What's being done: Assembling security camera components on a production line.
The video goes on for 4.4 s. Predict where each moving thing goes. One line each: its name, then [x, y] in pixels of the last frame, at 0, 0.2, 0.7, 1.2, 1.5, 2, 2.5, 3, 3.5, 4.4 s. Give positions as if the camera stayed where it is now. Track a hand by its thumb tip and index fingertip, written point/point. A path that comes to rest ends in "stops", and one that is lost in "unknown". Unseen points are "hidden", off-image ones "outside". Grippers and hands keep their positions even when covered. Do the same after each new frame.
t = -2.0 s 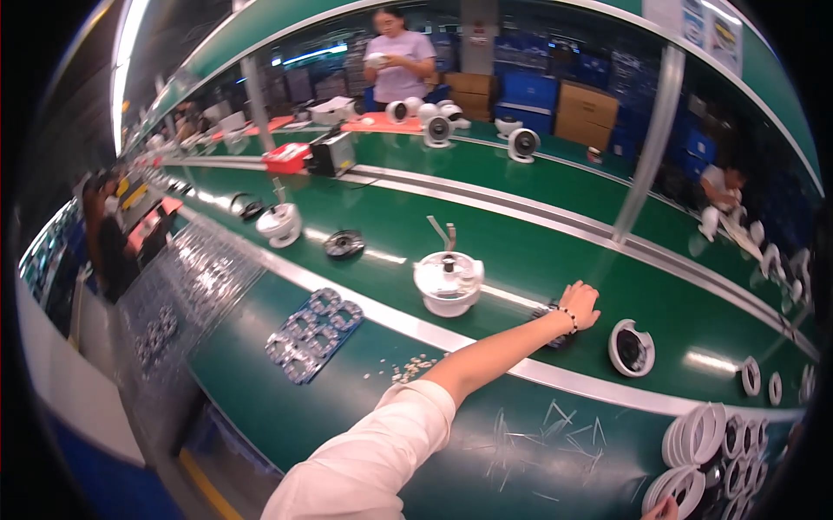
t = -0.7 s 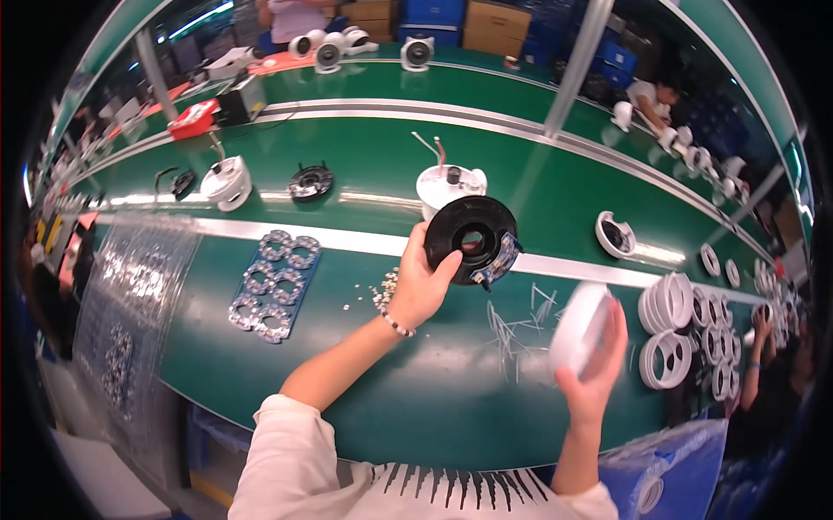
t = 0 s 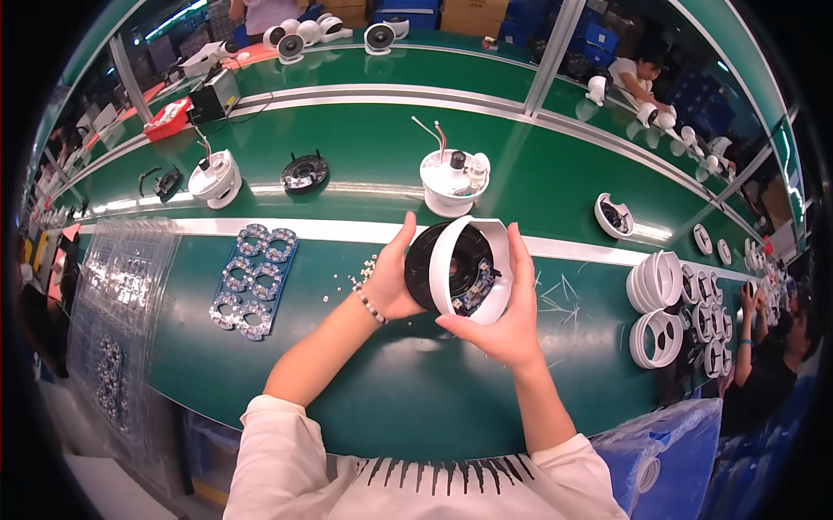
black round camera plate with circuit board: [449, 266] [448, 265] [443, 276] [436, 274] [422, 280] [458, 266] [465, 190] [488, 188] stops
white plastic housing ring: [472, 270] [476, 265] [446, 276] [432, 275] [418, 279] [458, 264] [468, 189] [489, 187] stops
black round camera plate with circuit board: [305, 173] [305, 173] [305, 173] [305, 173] [305, 173] [305, 173] [305, 173] [305, 173] [382, 170] [452, 217]
white plastic housing ring: [659, 339] [659, 339] [659, 339] [659, 339] [659, 339] [659, 339] [657, 340] [653, 336] [661, 337] [490, 386]
left hand: [408, 211]/[470, 233] [416, 226]/[457, 224] [409, 220]/[467, 235] [407, 237]/[455, 224] [380, 228]/[452, 238] [442, 241]/[473, 235] [445, 169]/[455, 170] [420, 161]/[409, 143] [420, 177]/[399, 164] [424, 227]/[415, 199]
right hand: [443, 316]/[519, 228] [445, 311]/[520, 220] [423, 325]/[495, 225] [411, 318]/[482, 232] [415, 326]/[463, 229] [442, 298]/[501, 231] [654, 318]/[676, 315] [641, 333]/[647, 327] [654, 337]/[656, 334] [472, 424]/[501, 352]

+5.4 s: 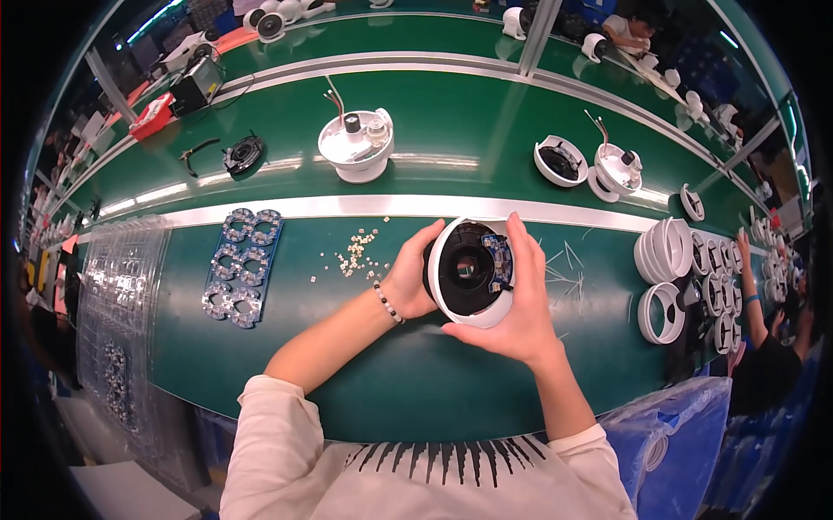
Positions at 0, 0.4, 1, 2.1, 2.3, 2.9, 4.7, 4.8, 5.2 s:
black round camera plate with circuit board: [466, 268] [461, 270] [405, 332] [410, 298] [394, 245] [468, 264] [456, 141] stops
white plastic housing ring: [474, 270] [489, 270] [449, 299] [455, 284] [431, 236] [468, 273] [455, 140] stops
black round camera plate with circuit board: [243, 155] [243, 155] [243, 155] [243, 155] [243, 155] [243, 155] [375, 124] [375, 138] [348, 165]
white plastic housing ring: [662, 313] [662, 313] [662, 313] [662, 313] [662, 313] [662, 313] hidden hidden [456, 333]
left hand: [441, 220]/[482, 228] [441, 223]/[484, 231] [428, 216]/[490, 241] [443, 223]/[469, 240] [409, 195]/[441, 198] [445, 228]/[465, 226] [369, 122]/[362, 114] [369, 141]/[352, 129] [331, 157]/[330, 141]
right hand: [450, 326]/[514, 220] [475, 340]/[530, 209] [471, 355]/[470, 226] [487, 304]/[482, 305] [478, 276]/[466, 258] [495, 217]/[490, 219] [647, 296]/[649, 308] [599, 301]/[605, 313] [430, 370]/[444, 355]

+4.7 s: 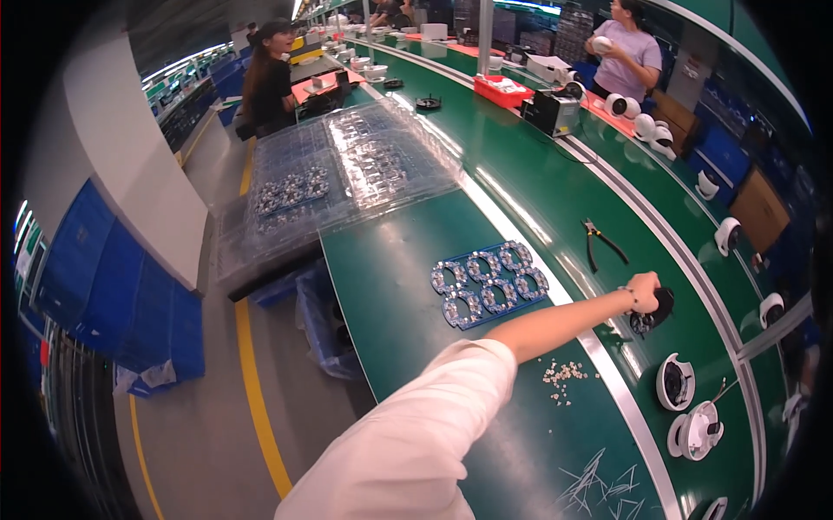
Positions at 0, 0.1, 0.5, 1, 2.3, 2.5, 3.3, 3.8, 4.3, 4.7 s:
black round camera plate with circuit board: [652, 308] [647, 321] [641, 331] [655, 391] [640, 401] [636, 407] [610, 380] [630, 387] [613, 384] [627, 357]
white plastic housing ring: hidden hidden [552, 494] [572, 493] [638, 429] [626, 412] [603, 397] [605, 409] [608, 399] [617, 369]
left hand: [651, 301]/[652, 289] [640, 317]/[640, 294] [631, 315]/[638, 302] [631, 369]/[645, 354] [617, 377]/[633, 394] [615, 373]/[631, 395] [607, 386]/[632, 383] [583, 430]/[635, 384] [604, 395]/[618, 389] [607, 338]/[630, 370]
right hand: outside outside [500, 492]/[520, 495] [516, 500]/[599, 489] [582, 445]/[658, 438] [561, 420]/[649, 418] [553, 412]/[639, 403] [637, 434]/[617, 417] [571, 422]/[644, 403] [564, 400]/[652, 372]

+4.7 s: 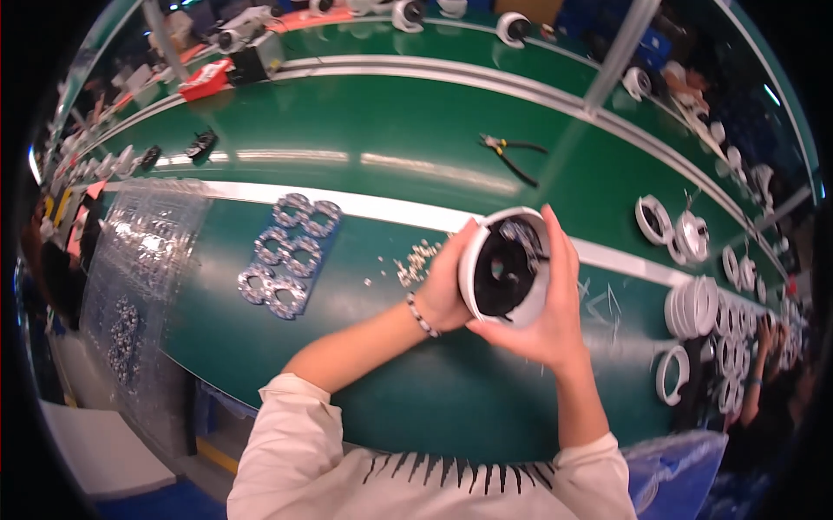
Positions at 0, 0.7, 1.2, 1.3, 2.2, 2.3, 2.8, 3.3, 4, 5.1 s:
black round camera plate with circuit board: [505, 268] [511, 282] [508, 284] [511, 282] [513, 209] [504, 180] [567, 170] stops
white plastic housing ring: [506, 268] [514, 281] [509, 285] [513, 283] [512, 210] [505, 181] [567, 170] stops
black and yellow cutting pliers: [508, 151] [508, 151] [508, 151] [508, 151] [508, 151] [508, 151] [587, 182] [482, 356] [445, 408] [441, 407]
left hand: [466, 219]/[523, 228] [461, 209]/[533, 233] [483, 256]/[522, 253] [490, 264]/[523, 256] [438, 183]/[463, 194] [437, 161]/[456, 167] [448, 157]/[429, 138] [283, 235]/[280, 228] [300, 249]/[296, 249] [297, 251]/[293, 252]
right hand: [478, 324]/[554, 216] [475, 331]/[552, 227] [472, 325]/[550, 237] [467, 319]/[554, 244] [519, 243]/[539, 189] [556, 206]/[574, 170] [600, 199]/[604, 201] [536, 385]/[542, 379] [478, 430]/[482, 416] [469, 412]/[474, 401]

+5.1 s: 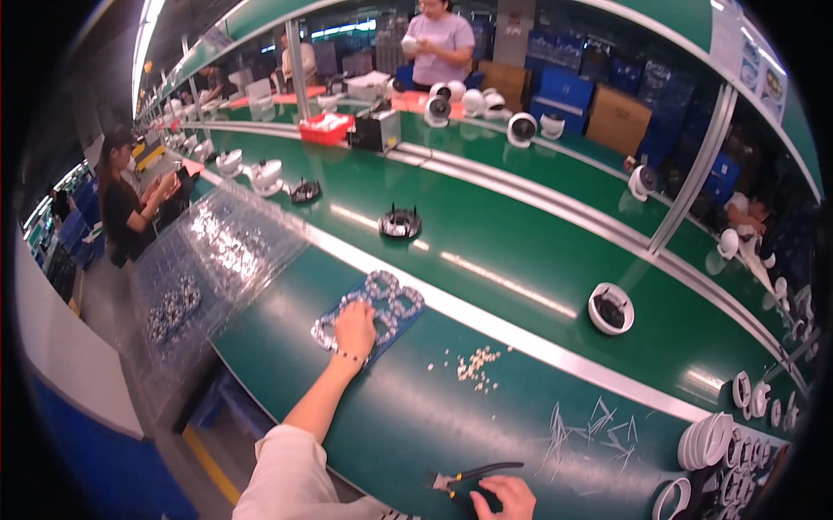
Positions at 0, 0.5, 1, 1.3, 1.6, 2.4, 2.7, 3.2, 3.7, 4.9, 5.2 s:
black round camera plate with circuit board: [400, 225] [400, 225] [400, 225] [400, 225] [400, 225] [400, 225] [400, 225] [400, 225] [400, 225] [532, 300] [544, 316]
white plastic housing ring: [672, 499] [672, 499] [672, 499] [672, 499] [672, 499] [672, 499] [672, 499] [672, 499] [673, 504] [513, 455] [506, 471]
left hand: [371, 311]/[367, 310] [457, 371]/[457, 367] [390, 287]/[385, 283] [387, 286]/[383, 285] [374, 278]/[378, 272] [376, 282]/[372, 279] [376, 278]/[373, 278] [422, 296]/[421, 295] [511, 268]/[496, 267] [522, 285]/[522, 271] [533, 299]/[539, 282]
right hand: [479, 493]/[488, 485] [467, 472]/[474, 462] [471, 474]/[480, 464] [473, 473]/[480, 463] [477, 472]/[483, 460] [475, 474]/[481, 462] [469, 474]/[477, 462] [623, 468]/[636, 463] [659, 503]/[660, 505] [491, 491]/[497, 494] [484, 508]/[508, 483]

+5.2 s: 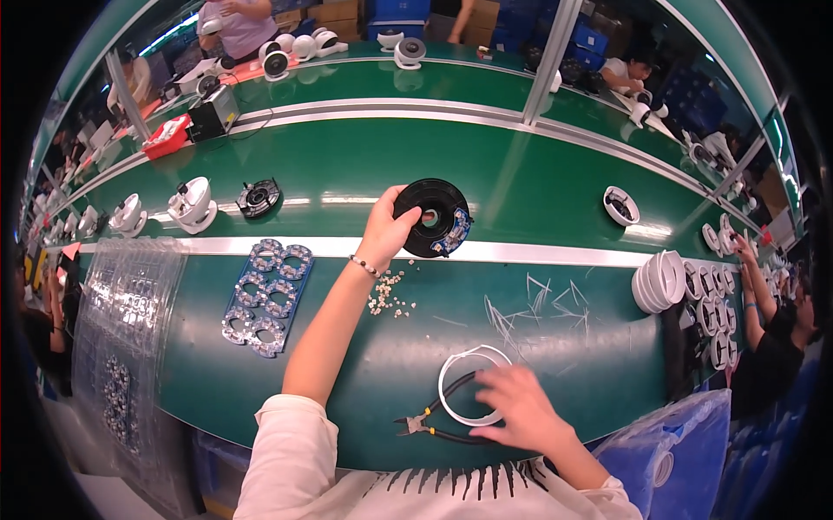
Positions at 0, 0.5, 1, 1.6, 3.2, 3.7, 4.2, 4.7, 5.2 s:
black round camera plate with circuit board: [431, 217] [471, 239] [481, 275] [484, 282] [521, 283] [531, 276] [557, 270] [511, 193] [526, 193]
white plastic housing ring: [476, 385] [532, 291] [505, 267] [487, 281] [527, 283] [536, 274] [560, 270] [513, 192] [528, 193]
black round camera plate with circuit board: [259, 199] [259, 199] [259, 199] [259, 199] [259, 199] [259, 199] [259, 199] [259, 199] [428, 191]
white plastic housing ring: [668, 278] [668, 278] [668, 278] [668, 278] [668, 278] [668, 278] [668, 278] [661, 275] [670, 258]
left hand: [418, 208]/[418, 190] [458, 237]/[457, 215] [460, 237]/[494, 242] [447, 227]/[504, 244] [496, 243]/[515, 252] [515, 230]/[502, 252] [526, 221]/[513, 245] [492, 175]/[484, 193] [405, 189]/[398, 170]
right hand: [478, 429]/[485, 395] [503, 331]/[561, 270] [479, 309]/[534, 234] [475, 333]/[517, 231] [535, 313]/[529, 299] [532, 317]/[527, 304] [538, 317]/[548, 295] [653, 279]/[657, 280] [653, 284]/[655, 286]

